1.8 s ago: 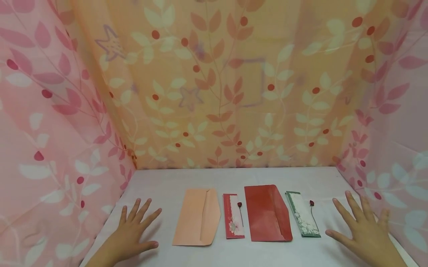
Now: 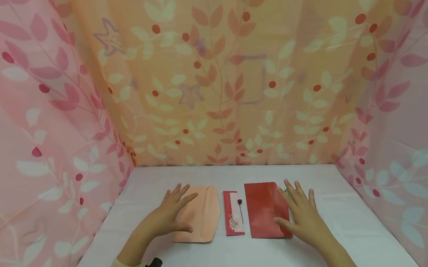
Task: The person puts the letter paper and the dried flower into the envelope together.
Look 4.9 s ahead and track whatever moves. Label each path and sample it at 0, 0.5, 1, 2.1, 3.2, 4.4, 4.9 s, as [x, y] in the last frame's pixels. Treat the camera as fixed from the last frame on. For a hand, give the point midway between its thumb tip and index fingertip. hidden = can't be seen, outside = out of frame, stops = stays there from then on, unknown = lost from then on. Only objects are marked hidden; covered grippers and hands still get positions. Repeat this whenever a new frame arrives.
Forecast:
left hand: [192, 214] [199, 215] [201, 219] [203, 222] [202, 226] [196, 227] [195, 227]
right hand: [276, 206] [260, 207] [245, 209] [211, 216] [211, 227] [212, 222] [226, 214]

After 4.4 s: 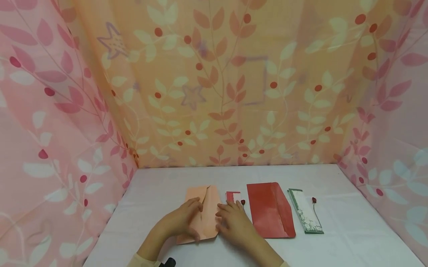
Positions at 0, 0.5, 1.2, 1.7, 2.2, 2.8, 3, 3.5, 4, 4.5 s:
right hand: [216, 223] [229, 214] [239, 215] [239, 218] [238, 218] [237, 219] [238, 217] [239, 222] [240, 219] [238, 219]

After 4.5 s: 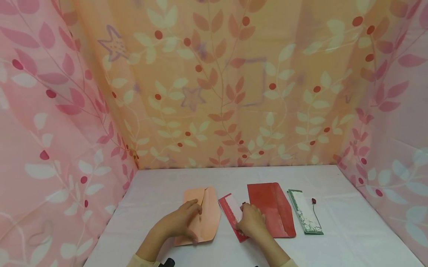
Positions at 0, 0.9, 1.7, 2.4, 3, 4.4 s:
peach envelope: [198, 215] [197, 215] [201, 219] [206, 218] [208, 221] [209, 223]
red-bordered folded letter paper: [235, 217] [236, 225] [234, 212] [223, 215] [220, 218] [216, 221]
left hand: [198, 230] [196, 228] [200, 231] [207, 232] [210, 235] [211, 237]
right hand: [237, 220] [238, 216] [238, 205] [228, 206] [226, 210] [218, 218]

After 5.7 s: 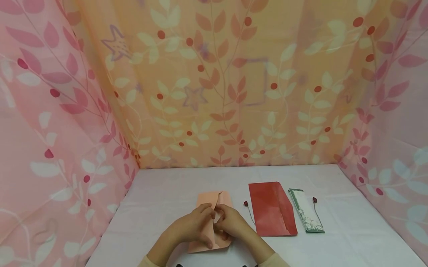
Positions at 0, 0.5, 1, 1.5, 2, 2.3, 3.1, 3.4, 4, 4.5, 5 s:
dried red flower: [249, 211] [249, 211] [249, 211] [249, 211] [249, 211] [249, 210] [248, 210] [248, 209] [249, 204] [247, 202] [246, 201]
right hand: [213, 219] [221, 216] [234, 217] [241, 211] [249, 210] [248, 213] [247, 215] [247, 215] [249, 209] stops

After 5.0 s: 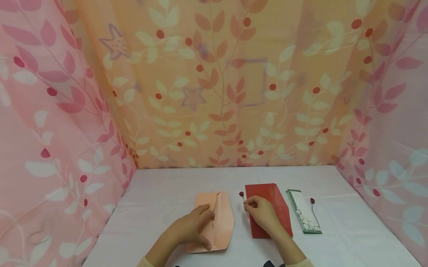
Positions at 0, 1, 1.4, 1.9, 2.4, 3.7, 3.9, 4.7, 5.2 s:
dried red flower: [244, 202] [224, 207] [220, 210] [214, 210] [210, 211] hidden hidden hidden hidden
right hand: [244, 207] [223, 214] [219, 215] [213, 215] [209, 214] [208, 220] [207, 219] [225, 217] [244, 214]

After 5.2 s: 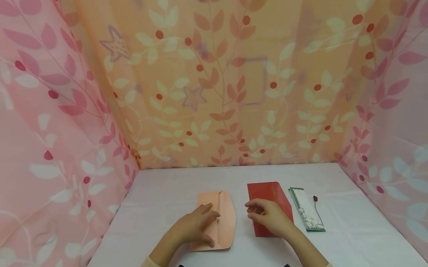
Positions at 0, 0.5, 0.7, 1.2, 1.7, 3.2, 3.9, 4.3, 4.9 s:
left hand: [216, 232] [215, 228] [215, 226] [234, 221] [261, 218] [279, 214] [275, 212] stops
right hand: [246, 213] [268, 214] [273, 214] [283, 212] [287, 213] [287, 221] [287, 223] [286, 222] [290, 219]

